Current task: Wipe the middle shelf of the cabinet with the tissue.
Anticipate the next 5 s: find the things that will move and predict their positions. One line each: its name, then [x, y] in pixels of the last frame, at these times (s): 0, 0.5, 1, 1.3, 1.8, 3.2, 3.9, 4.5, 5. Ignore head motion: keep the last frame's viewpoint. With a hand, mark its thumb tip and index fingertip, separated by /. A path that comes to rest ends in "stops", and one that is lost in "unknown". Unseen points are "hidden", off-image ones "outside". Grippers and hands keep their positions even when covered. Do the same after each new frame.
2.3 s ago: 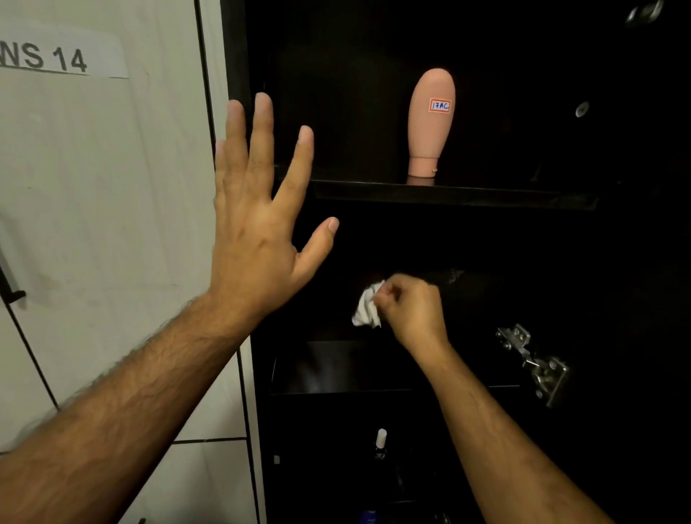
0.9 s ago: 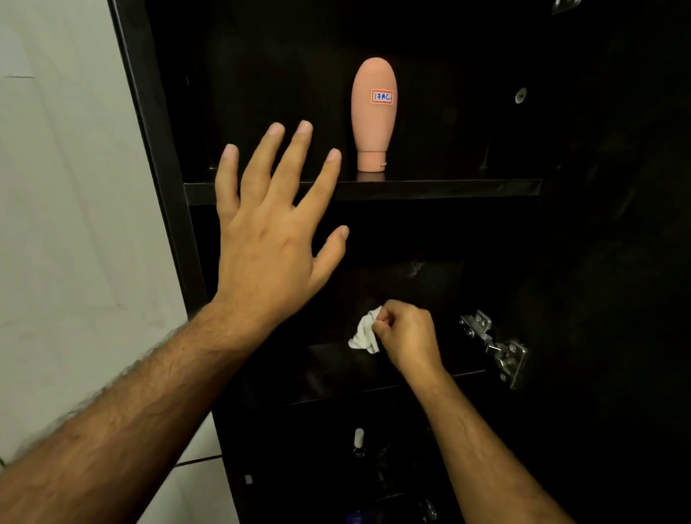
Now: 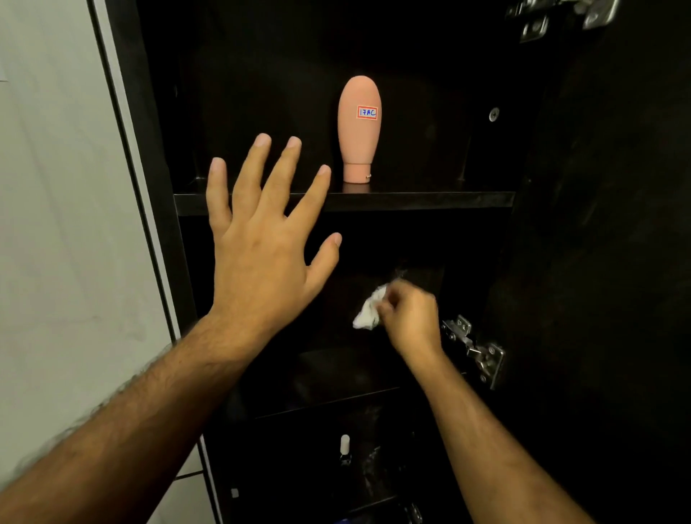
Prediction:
white tissue: [370, 309] [386, 299] [403, 229] [426, 277] hidden [436, 233] [458, 235] [480, 237] [452, 289]
left hand: [331, 224]/[314, 161] [372, 201]/[358, 126] [382, 226]/[365, 159] [384, 223]/[365, 163] [385, 227]/[366, 165] [372, 237]/[365, 169] stops
right hand: [378, 302]/[385, 306] [400, 297]/[403, 304] [421, 228]/[424, 211] [413, 301]/[426, 282] [396, 226]/[421, 209] [445, 249]/[442, 250] [443, 270]/[458, 232] [452, 282]/[475, 228] [415, 360]/[448, 292]

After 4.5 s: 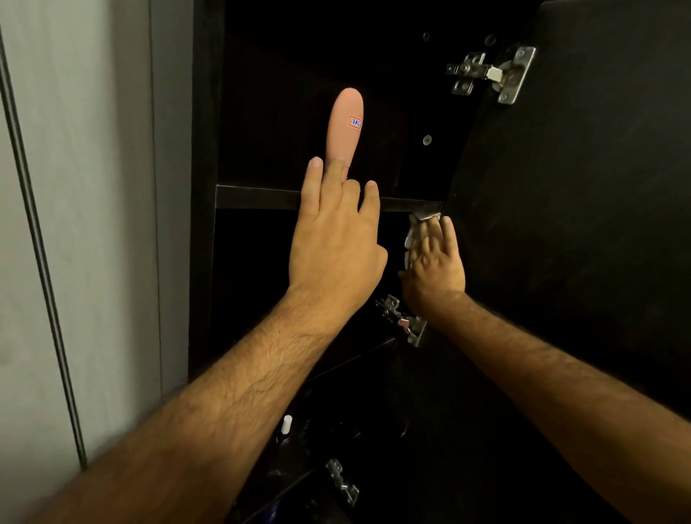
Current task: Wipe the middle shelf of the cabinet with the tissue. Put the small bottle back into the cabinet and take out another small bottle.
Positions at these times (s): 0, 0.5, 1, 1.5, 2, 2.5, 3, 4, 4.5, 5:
white tissue: [416, 232] [389, 273] [390, 249] [399, 298] [360, 337] [364, 343] [377, 333] [263, 472] outside outside
left hand: [377, 238]/[366, 176] [378, 235]/[368, 174] [379, 236]/[367, 176] [374, 238]/[366, 180] [378, 269]/[378, 204] [318, 396]/[310, 344] [324, 438]/[305, 389] outside/[221, 503] outside outside
right hand: [394, 267]/[411, 224] [365, 333]/[382, 275] [364, 301]/[378, 254] [401, 331]/[396, 308] [370, 365]/[348, 334] [375, 366]/[356, 338] [382, 352]/[376, 346] [263, 464]/[268, 443] outside outside

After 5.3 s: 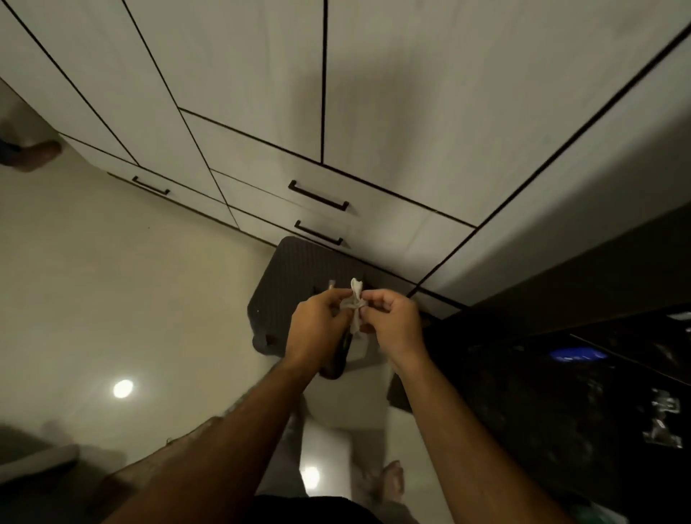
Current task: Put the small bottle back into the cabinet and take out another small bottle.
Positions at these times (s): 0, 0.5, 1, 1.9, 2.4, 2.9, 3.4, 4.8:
white tissue: [356, 304] [290, 297] [293, 275] [290, 282] stops
small dark bottle with blue and white label: [314, 299] [314, 299] [314, 299] [317, 295] [361, 298] [568, 347] outside outside
orange tube with clear cap: [330, 285] [330, 285] [330, 285] [335, 287] [393, 302] [664, 397] outside outside
left hand: [351, 306]/[353, 290] [281, 300]/[287, 293] [287, 279]/[290, 275] [318, 298]/[313, 291] [367, 308]/[357, 297] [591, 386]/[571, 353] outside outside
right hand: [361, 310]/[357, 297] [295, 303]/[293, 292] [333, 287]/[332, 282] [330, 292]/[336, 284] [388, 309]/[389, 295] [639, 392]/[661, 383] outside outside

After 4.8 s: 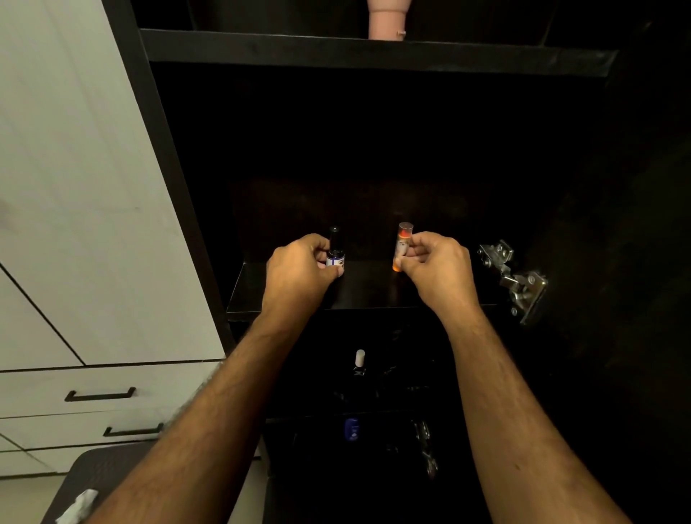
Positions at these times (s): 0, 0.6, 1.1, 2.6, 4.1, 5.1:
small dark bottle with white cap: [360, 363] [360, 363] [360, 363] [361, 361] [108, 508] [132, 495]
left hand: [340, 270]/[333, 249] [333, 263]/[321, 236] [325, 323]/[324, 306] [350, 372]/[354, 358] outside/[96, 519] [110, 506]/[119, 499]
right hand: [396, 259]/[396, 248] [406, 258]/[420, 235] [391, 304]/[390, 301] [365, 373]/[364, 367] [111, 517]/[110, 509] [131, 497]/[132, 494]

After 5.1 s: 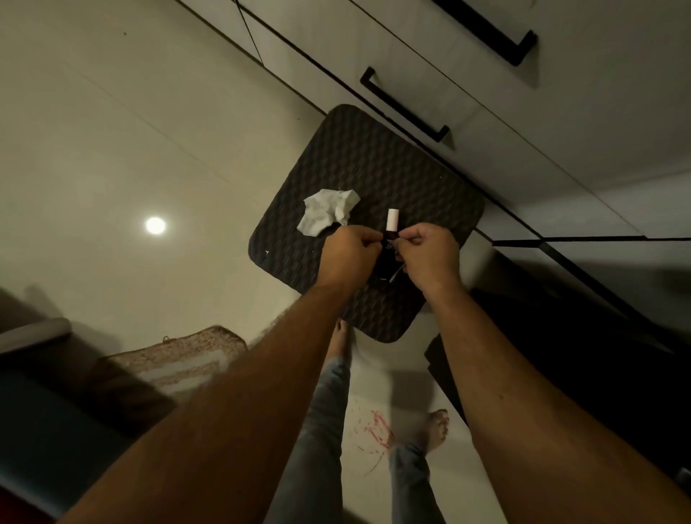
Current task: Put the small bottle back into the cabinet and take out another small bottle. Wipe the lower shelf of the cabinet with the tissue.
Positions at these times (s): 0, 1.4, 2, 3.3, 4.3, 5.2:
small dark bottle with white cap: [391, 229] [405, 245] stops

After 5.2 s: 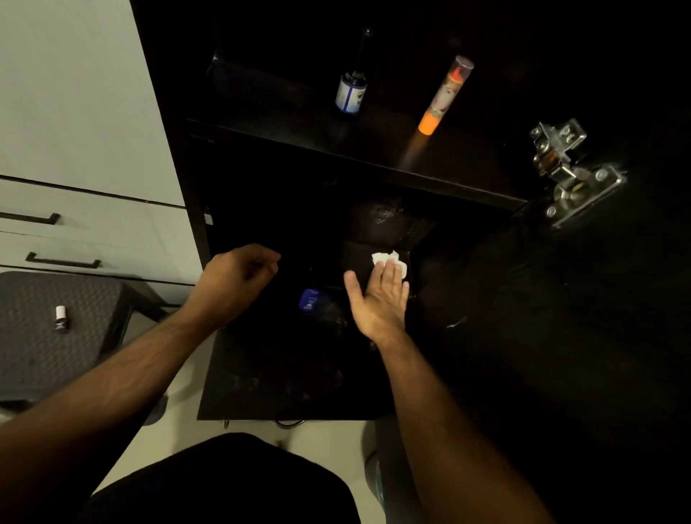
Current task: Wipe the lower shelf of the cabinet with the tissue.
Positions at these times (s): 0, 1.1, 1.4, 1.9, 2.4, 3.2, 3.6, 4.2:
white tissue: [390, 265] [330, 256] [351, 248] [320, 253] [335, 246] [337, 246] [264, 236] [280, 249]
left hand: [271, 271]/[278, 261] [269, 326]/[262, 271] [256, 343]/[245, 280] [219, 353]/[215, 282] [212, 333]/[198, 263] [195, 317]/[184, 249] [194, 317]/[191, 249] [186, 306]/[181, 244]
right hand: [349, 276]/[383, 263] [305, 281]/[325, 255] [311, 258]/[345, 246] [281, 263]/[316, 252] [300, 245]/[332, 242] [293, 238]/[338, 240] [238, 257]/[258, 229] [267, 302]/[275, 246]

